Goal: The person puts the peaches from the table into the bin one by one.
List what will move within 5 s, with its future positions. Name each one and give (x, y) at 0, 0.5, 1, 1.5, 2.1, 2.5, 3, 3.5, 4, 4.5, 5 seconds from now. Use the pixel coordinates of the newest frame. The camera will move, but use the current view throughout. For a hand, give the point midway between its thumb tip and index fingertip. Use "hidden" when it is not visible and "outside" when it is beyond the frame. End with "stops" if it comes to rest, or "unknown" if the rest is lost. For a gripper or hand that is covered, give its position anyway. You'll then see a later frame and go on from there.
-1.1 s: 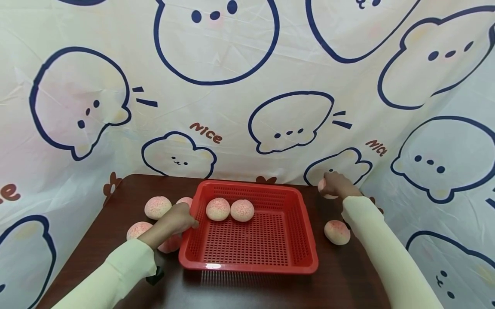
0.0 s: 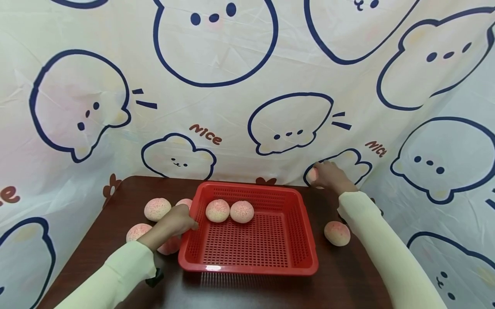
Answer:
pink and cream peach: (317, 177) (311, 174) (300, 170) (286, 174) (273, 181) (267, 190) (265, 196) (264, 201) (263, 206) (263, 209) (264, 214)
right hand: (308, 178) (301, 173) (290, 170) (277, 173) (266, 182) (259, 190) (257, 197) (255, 200) (254, 208) (255, 210) (255, 213)

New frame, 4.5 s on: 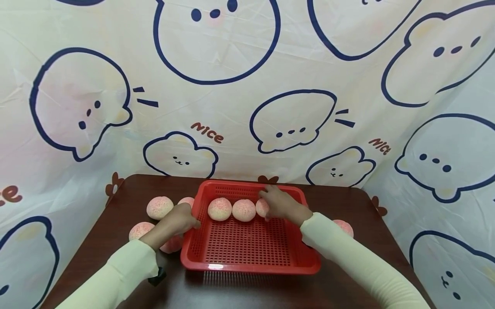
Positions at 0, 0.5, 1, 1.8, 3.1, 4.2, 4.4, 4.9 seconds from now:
right hand: (257, 209) (257, 212) (257, 212) (257, 210) (309, 205) (329, 226) (328, 227) (327, 230)

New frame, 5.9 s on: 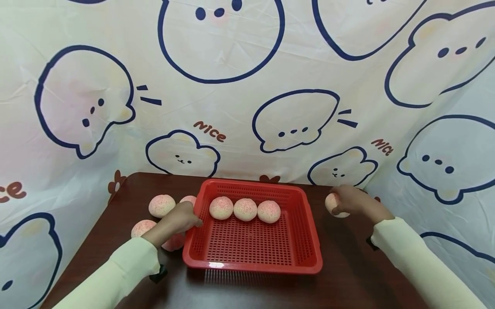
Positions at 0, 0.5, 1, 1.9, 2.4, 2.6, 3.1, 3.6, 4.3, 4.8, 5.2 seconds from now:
pink and cream peach: (336, 204) (333, 193) (322, 189) (302, 184) (290, 184) (284, 183) (270, 185) (257, 190) (245, 199) (238, 207) (233, 213)
right hand: (326, 205) (322, 192) (312, 189) (293, 181) (281, 182) (276, 182) (261, 185) (249, 190) (236, 202) (229, 208) (224, 213)

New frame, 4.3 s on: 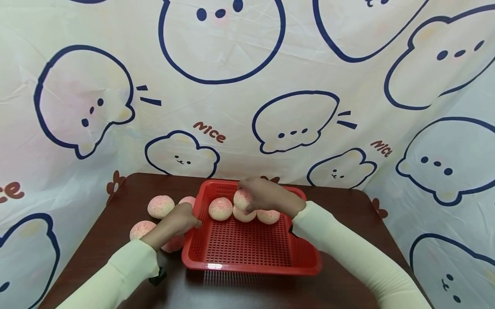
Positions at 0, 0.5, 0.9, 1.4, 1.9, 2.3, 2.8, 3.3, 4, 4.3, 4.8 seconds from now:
pink and cream peach: (244, 200) (238, 208) (232, 214) (229, 220) (228, 226) stops
right hand: (236, 203) (229, 209) (223, 214) (220, 221) (219, 227) (220, 229) (219, 231) (220, 231) (228, 208) (249, 196) (276, 193)

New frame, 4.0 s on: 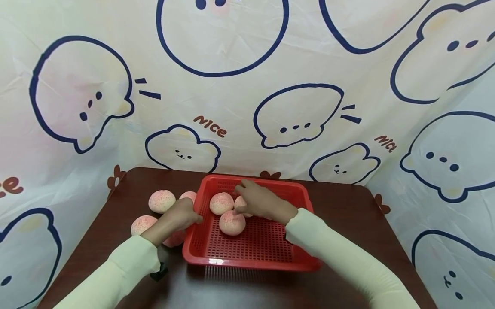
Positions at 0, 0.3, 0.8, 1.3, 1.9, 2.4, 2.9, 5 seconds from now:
right hand: (229, 204) (250, 192) (278, 189) (293, 188) (301, 203) (295, 209) stops

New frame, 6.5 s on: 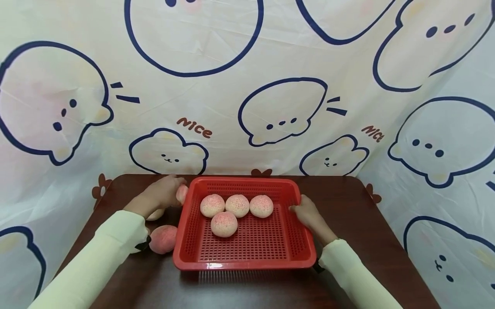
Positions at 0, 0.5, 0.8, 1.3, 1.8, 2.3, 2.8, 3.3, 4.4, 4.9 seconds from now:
pink and cream peach: (182, 195) (176, 186) (174, 181) (175, 177) (177, 177) (178, 179) (180, 180) (185, 178) (202, 186) (207, 187)
left hand: (182, 198) (173, 187) (172, 180) (172, 177) (174, 175) (176, 176) (178, 178) (183, 176) (199, 186) (205, 186)

